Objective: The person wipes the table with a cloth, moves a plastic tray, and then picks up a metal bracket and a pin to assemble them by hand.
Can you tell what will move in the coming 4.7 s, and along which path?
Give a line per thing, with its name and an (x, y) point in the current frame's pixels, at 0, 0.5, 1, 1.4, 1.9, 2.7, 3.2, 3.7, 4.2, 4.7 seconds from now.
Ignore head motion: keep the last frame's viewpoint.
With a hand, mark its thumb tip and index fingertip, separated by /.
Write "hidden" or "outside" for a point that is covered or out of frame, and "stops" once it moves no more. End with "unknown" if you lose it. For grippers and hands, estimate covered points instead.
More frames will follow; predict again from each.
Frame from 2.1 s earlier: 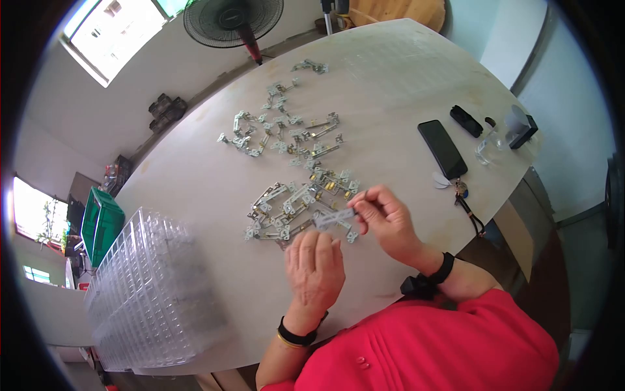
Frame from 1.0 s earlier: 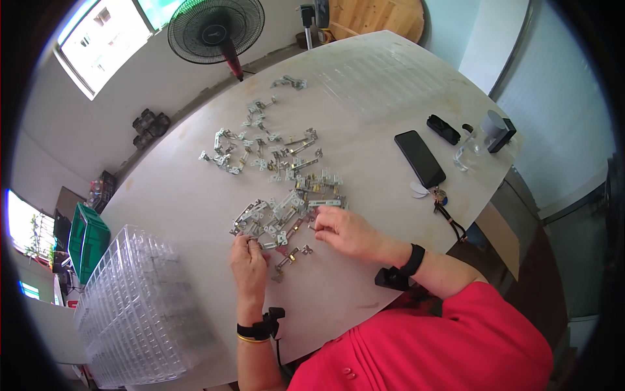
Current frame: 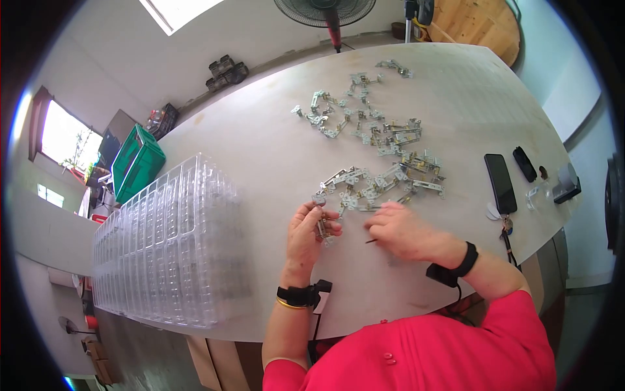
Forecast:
metal hinge bracket: (322, 222) (322, 227) (314, 226) (317, 219) (319, 215) (331, 228) (320, 228) (326, 227) (328, 224) (337, 224)
thin metal pin: (371, 240) (355, 209) (324, 192) (323, 207) (328, 208) (343, 216) (354, 200) (345, 213) stops
left hand: (316, 207)/(323, 202) (317, 212)/(329, 206) (310, 213)/(321, 205) (312, 210)/(318, 202) (318, 213)/(322, 204) (343, 224)/(340, 217) (321, 215)/(325, 209) (322, 215)/(327, 210) (324, 217)/(327, 214) (336, 222)/(336, 218)
right hand: (382, 242)/(376, 239) (365, 221)/(366, 218) (333, 198)/(330, 196) (332, 207)/(334, 207) (338, 210)/(337, 204) (349, 220)/(349, 219) (358, 206)/(359, 208) (354, 219)/(356, 219) (355, 219)/(359, 218) (355, 213)/(350, 219)

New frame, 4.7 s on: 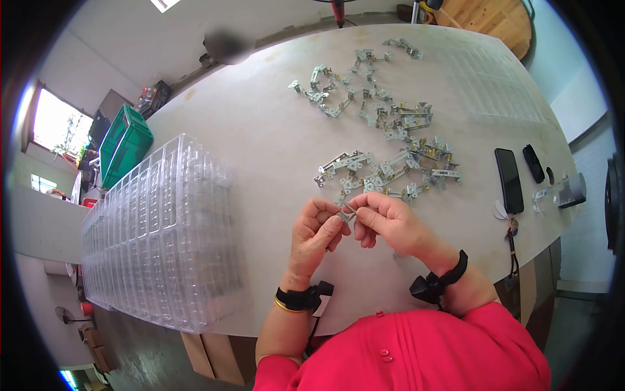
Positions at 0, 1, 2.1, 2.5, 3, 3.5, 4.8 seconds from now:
metal hinge bracket: (339, 219) (335, 233) (326, 215) (334, 216) (339, 214) (339, 220) (335, 212)
thin metal pin: (351, 208) (349, 220) (361, 195) (347, 211) (347, 211) (350, 214) (349, 208)
left hand: (337, 216)/(337, 210) (334, 214)/(341, 214) (319, 208)/(332, 209) (331, 211)/(341, 214) (342, 216)/(344, 220) (350, 220)/(347, 220) (330, 216)/(335, 222)
right hand: (360, 207)/(353, 212) (360, 225)/(362, 224) (364, 204)/(364, 205) (357, 216)/(359, 215) (357, 217)/(356, 199) (361, 215)/(360, 213) (360, 212)/(359, 213)

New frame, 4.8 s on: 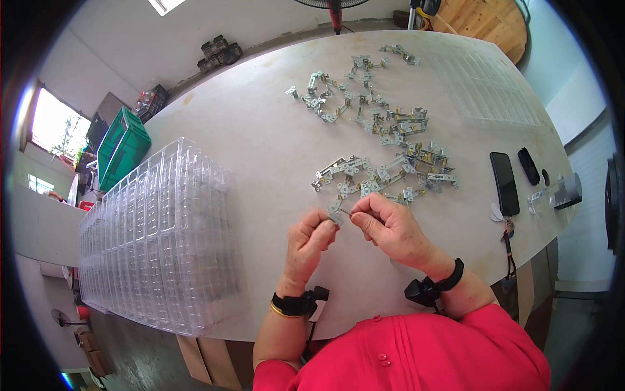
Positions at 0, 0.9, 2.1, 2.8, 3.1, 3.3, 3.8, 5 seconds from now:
metal hinge bracket: (332, 216) (346, 234) (358, 213) (341, 202) (344, 205) (346, 206) (346, 205) (351, 214)
thin metal pin: (346, 212) (351, 211) (364, 186) (354, 205) (353, 209) (355, 206) (353, 209) (358, 191)
left hand: (327, 220)/(332, 226) (355, 237)/(347, 238) (343, 225)/(351, 220) (338, 218)/(338, 206) (341, 219)/(337, 205) (344, 221)/(339, 207) (343, 220)/(338, 205) (337, 225)/(346, 218)
right hand: (356, 216)/(356, 216) (357, 213)/(354, 213) (372, 191)/(371, 191) (366, 209)/(366, 203) (363, 212)/(364, 208) (364, 211)/(365, 207) (361, 210)/(364, 209) (367, 195)/(361, 195)

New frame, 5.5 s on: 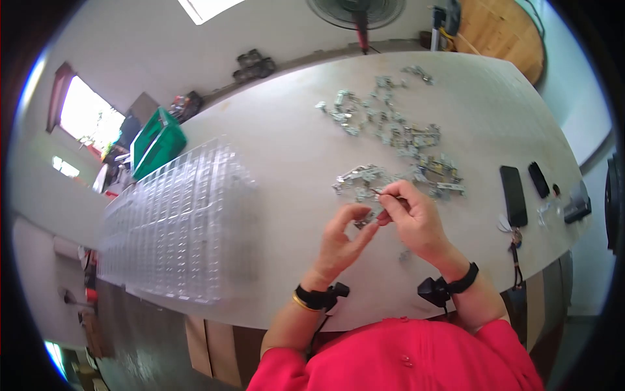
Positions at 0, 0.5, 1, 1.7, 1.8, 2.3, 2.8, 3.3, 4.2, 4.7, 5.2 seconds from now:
metal hinge bracket: (401, 239) (401, 239) (401, 239) (401, 239) (401, 239) (401, 239) (401, 239) (401, 239) (378, 243) (365, 238) (370, 233)
metal hinge bracket: (369, 217) (327, 260) (109, 255) (128, 249) (128, 249) hidden hidden hidden hidden hidden hidden
thin metal pin: (379, 193) (388, 204) (343, 289) (346, 273) (346, 274) (344, 274) (346, 284) (380, 310) (387, 311) (387, 302) (390, 261)
left hand: (374, 225)/(369, 210) (324, 272)/(317, 259) (114, 260)/(112, 258) (129, 253)/(127, 253) (129, 254)/(127, 253) (131, 257)/(129, 256) (131, 247)/(129, 244) (350, 255)/(348, 249) (373, 249)/(374, 246) (363, 245)/(355, 240) (370, 227)/(375, 222)
right hand: (385, 198)/(383, 198) (389, 217)/(383, 212) (353, 287)/(353, 287) (354, 275)/(353, 277) (354, 275)/(353, 277) (353, 276)/(353, 278) (355, 284)/(356, 284) (389, 308)/(388, 307) (394, 313)/(392, 310) (397, 306)/(395, 301) (401, 268)/(398, 269)

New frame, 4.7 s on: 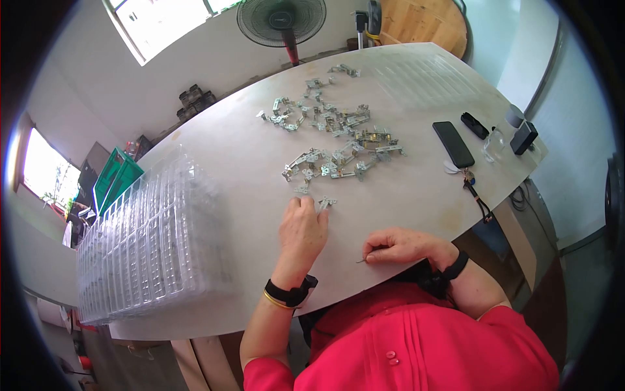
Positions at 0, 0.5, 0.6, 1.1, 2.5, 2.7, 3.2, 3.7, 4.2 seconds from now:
metal hinge bracket: (320, 207) (324, 201) (319, 202) (304, 197) (318, 201) (305, 200) (302, 198) (304, 198) (309, 198)
thin metal pin: (360, 261) (346, 211) (338, 184) (305, 171) (317, 169) (320, 162) (316, 178) stops
left hand: (320, 211)/(311, 210) (321, 193)/(325, 189) (315, 192)/(323, 187) (296, 191)/(307, 182) (318, 197)/(322, 188) (299, 191)/(308, 185) (294, 190)/(304, 182) (298, 190)/(307, 183) (304, 191)/(306, 186)
right hand: (371, 261)/(368, 259) (357, 214)/(356, 217) (349, 189)/(349, 193) (314, 170)/(318, 169) (323, 174)/(324, 174) (324, 168)/(325, 169) (324, 179)/(326, 181) (325, 180)/(328, 181) (324, 177)/(321, 181)

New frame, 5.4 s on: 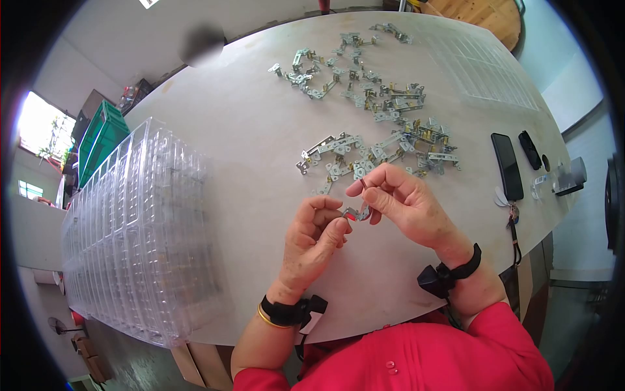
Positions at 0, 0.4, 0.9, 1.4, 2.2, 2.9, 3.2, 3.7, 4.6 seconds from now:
metal hinge bracket: (348, 219) (347, 235) (310, 209) (329, 201) (327, 212) (327, 211) (334, 211) (338, 213) (324, 213)
thin metal pin: (363, 184) (364, 189) (362, 191) (359, 193) (367, 185) (356, 194) (354, 195) (355, 198) (355, 190)
left hand: (342, 220)/(337, 203) (348, 223)/(353, 206) (303, 205)/(300, 185) (306, 210)/(310, 181) (319, 210)/(331, 193) (319, 204)/(330, 192) (329, 209)/(337, 196) (342, 216)/(347, 201) (312, 205)/(325, 191)
right hand: (369, 192)/(364, 193) (372, 197)/(364, 197) (348, 226)/(348, 230) (365, 199)/(369, 196) (375, 195)/(380, 188) (368, 201)/(374, 199) (367, 204)/(366, 191) (365, 202)/(367, 201) (369, 197)/(370, 194)

